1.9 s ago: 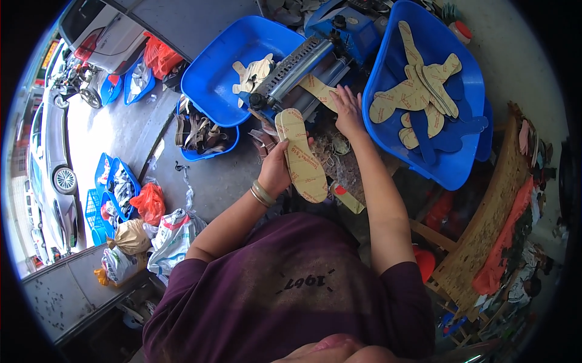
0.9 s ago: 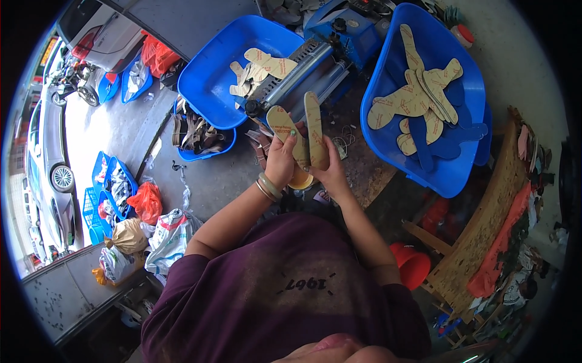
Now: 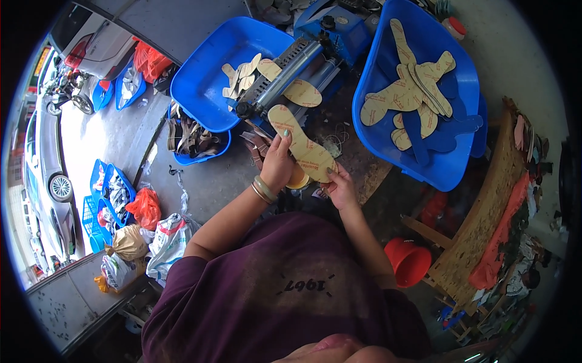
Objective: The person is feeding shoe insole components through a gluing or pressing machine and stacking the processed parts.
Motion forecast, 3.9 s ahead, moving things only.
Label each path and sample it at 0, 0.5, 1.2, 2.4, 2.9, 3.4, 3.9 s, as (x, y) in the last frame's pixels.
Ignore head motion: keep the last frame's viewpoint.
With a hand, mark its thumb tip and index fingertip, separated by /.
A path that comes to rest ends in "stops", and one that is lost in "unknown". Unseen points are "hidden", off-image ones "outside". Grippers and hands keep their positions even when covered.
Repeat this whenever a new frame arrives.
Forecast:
tan and blue insole: (302, 145) (319, 106) (285, 85) (285, 85) hidden hidden hidden
tan and blue insole: (387, 101) (387, 101) (387, 101) (314, 102) (298, 93) (298, 93) hidden
tan and blue insole: hidden hidden (406, 96) (355, 159) (328, 153) (329, 125) (309, 102)
tan and blue insole: (415, 136) (415, 136) (415, 136) (415, 136) (415, 136) (417, 134) (398, 135)
left hand: (287, 135)/(293, 126) (282, 152)/(287, 146) (290, 153)/(295, 147) (317, 101)/(332, 105) (324, 177)/(330, 170) (329, 142)/(333, 139) (317, 128)/(322, 131)
right hand: (329, 170)/(326, 159) (337, 128)/(336, 121) (386, 105)/(390, 107) (370, 173)/(372, 163) (345, 165)/(348, 154) (417, 159)/(425, 148) (414, 178)/(417, 163)

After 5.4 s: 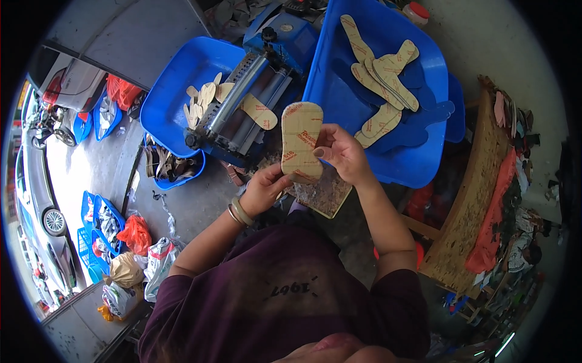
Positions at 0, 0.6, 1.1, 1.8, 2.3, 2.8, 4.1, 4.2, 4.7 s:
tan and blue insole: (302, 142) (277, 141) (267, 139) (207, 96) hidden hidden hidden hidden hidden
tan and blue insole: (394, 84) (380, 88) (306, 160) (265, 149) (258, 118) (236, 105) hidden hidden hidden
tan and blue insole: hidden (371, 88) (294, 166) (240, 172) (234, 172) (268, 158) (205, 94) (205, 94) hidden
tan and blue insole: hidden (369, 89) (295, 156) (239, 163) (227, 165) (233, 168) (276, 124) (268, 116) (237, 113)
tan and blue insole: hidden (367, 89) (291, 156) (229, 164) (216, 166) (225, 168) (234, 170) (236, 174) (245, 164)
left hand: (291, 179)/(296, 166) (284, 163)/(288, 157) (290, 182)/(298, 160) (251, 176)/(257, 171) (239, 175)/(242, 164) (235, 172)/(243, 167) (233, 181)/(241, 168) (235, 189)/(240, 174) (252, 185)/(250, 165)
right hand: (325, 142)/(324, 118) (384, 114)/(394, 94) (314, 197)/(330, 168) (284, 186)/(284, 162) (278, 138)/(281, 120) (282, 173)/(279, 164) (294, 148)/(290, 143) (285, 134)/(282, 130) (370, 120)/(376, 112)

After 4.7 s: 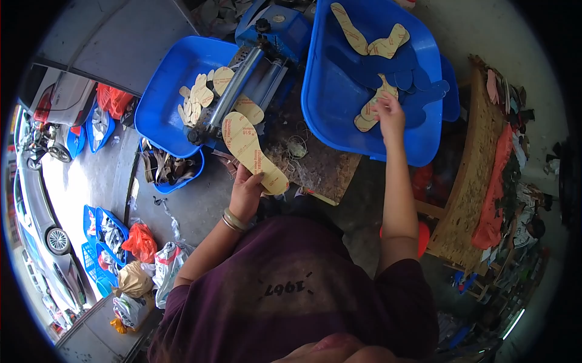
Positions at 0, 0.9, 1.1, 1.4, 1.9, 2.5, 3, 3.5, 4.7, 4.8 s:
tan and blue insole: (254, 154) (269, 114) (258, 110) (258, 110) (258, 110) hidden hidden hidden hidden hidden
tan and blue insole: (376, 107) (379, 122) (356, 148) (227, 162) (265, 167) (265, 110) (208, 88) (208, 88) hidden hidden
tan and blue insole: hidden (398, 110) (373, 137) (225, 142) (248, 146) (252, 161) (270, 139) (276, 107) (210, 89) (210, 89)
left hand: (262, 175)/(258, 155) (279, 122)/(274, 116) (287, 139)/(271, 127) (265, 187)/(269, 139) (241, 147)/(251, 136) (246, 158)/(257, 148) (266, 144)/(271, 132) (255, 161)/(266, 167) (273, 164)/(288, 168) (278, 163)/(293, 166)
right hand: (373, 105)/(379, 97) (392, 119)/(399, 107) (356, 150)/(363, 135) (265, 170)/(261, 143) (286, 166)/(281, 156) (281, 105)/(283, 98) (299, 165)/(297, 154) (296, 127)/(302, 117) (395, 85)/(394, 77) (399, 90)/(397, 82)

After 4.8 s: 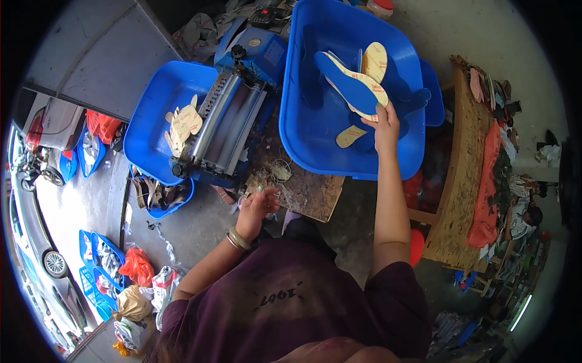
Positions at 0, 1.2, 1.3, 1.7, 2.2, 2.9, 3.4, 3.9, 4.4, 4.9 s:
tan and blue insole: (350, 88) (240, 185) (238, 185) (258, 158) (249, 132) (249, 132) hidden hidden hidden hidden
tan and blue insole: (363, 82) (212, 234) (208, 233) (214, 222) (220, 222) (246, 163) (184, 139) (184, 139) (184, 139) hidden
tan and blue insole: (374, 65) (228, 201) (226, 200) (214, 192) (226, 186) (233, 193) (251, 188) (272, 156) (254, 133) (227, 123)
left hand: (259, 189)/(274, 190) (243, 200)/(247, 183) (245, 202)/(249, 185) (236, 204)/(241, 191) (243, 199)/(249, 185) (237, 198)/(245, 192) (243, 191)/(253, 189) (254, 190)/(262, 188) (251, 201)/(259, 200) (265, 200)/(277, 205)
right hand: (375, 103)/(372, 94) (269, 211)/(263, 195) (267, 215)/(258, 198) (293, 170)/(288, 162) (279, 150)/(273, 148) (280, 155)/(278, 148) (274, 143)/(272, 139) (293, 178)/(290, 170) (272, 142)/(272, 139) (385, 146)/(397, 133)

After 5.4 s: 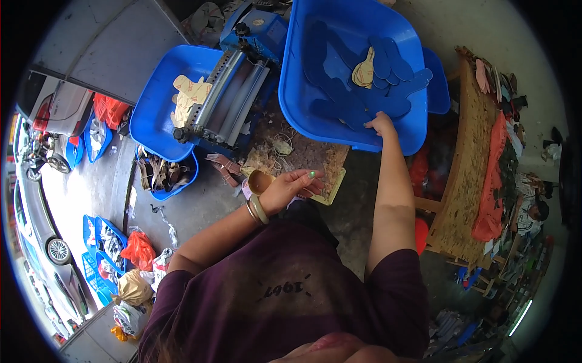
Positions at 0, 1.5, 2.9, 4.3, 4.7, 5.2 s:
tan and blue insole: (346, 113) (229, 105) hidden hidden hidden hidden
tan and blue insole: hidden (277, 140) (236, 101) hidden hidden hidden
tan and blue insole: hidden (343, 99) (338, 106) (254, 123) (255, 114) (218, 100)
tan and blue insole: hidden hidden hidden hidden (312, 31) (262, 106)
tan and blue insole: hidden hidden hidden hidden (334, 43) (270, 129)
left hand: (311, 176)/(320, 174) (279, 165)/(283, 150) (253, 135)/(256, 135) (273, 149)/(276, 136) (271, 131)/(273, 122) (265, 151)/(276, 137)
right hand: (367, 122)/(376, 114) (310, 164)/(306, 154) (347, 117)/(352, 106) (309, 84)/(302, 65) (343, 56)/(345, 44) (350, 162)/(346, 147)

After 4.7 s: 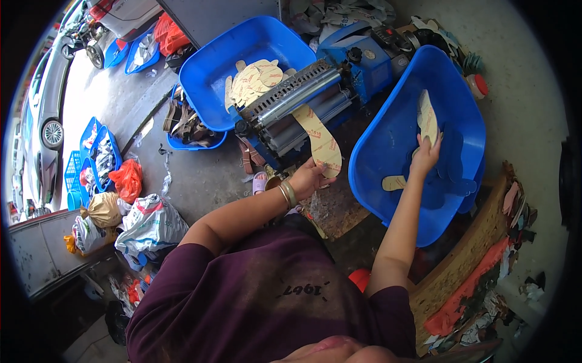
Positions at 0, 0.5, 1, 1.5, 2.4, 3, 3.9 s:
tan and blue insole: (319, 141) (298, 113) (298, 113) hidden hidden hidden hidden
tan and blue insole: (427, 120) (381, 220) (336, 158) (313, 130) (313, 130) hidden hidden
tan and blue insole: (424, 123) (332, 174) (258, 176) (292, 171) (321, 131) (304, 106) (304, 106)
tan and blue insole: hidden hidden hidden hidden (420, 198) (420, 198) (388, 199)
left hand: (324, 164)/(329, 155) (316, 191)/(329, 178) (260, 184)/(269, 180) (293, 181)/(300, 179) (265, 181)/(264, 199) (287, 192)/(290, 204) (353, 200)/(355, 180)
right hand: (422, 137)/(430, 126) (375, 233)/(379, 218) (341, 171)/(341, 162) (328, 183)/(323, 173) (333, 151)/(332, 146) (424, 204)/(428, 181) (373, 200)/(375, 182)

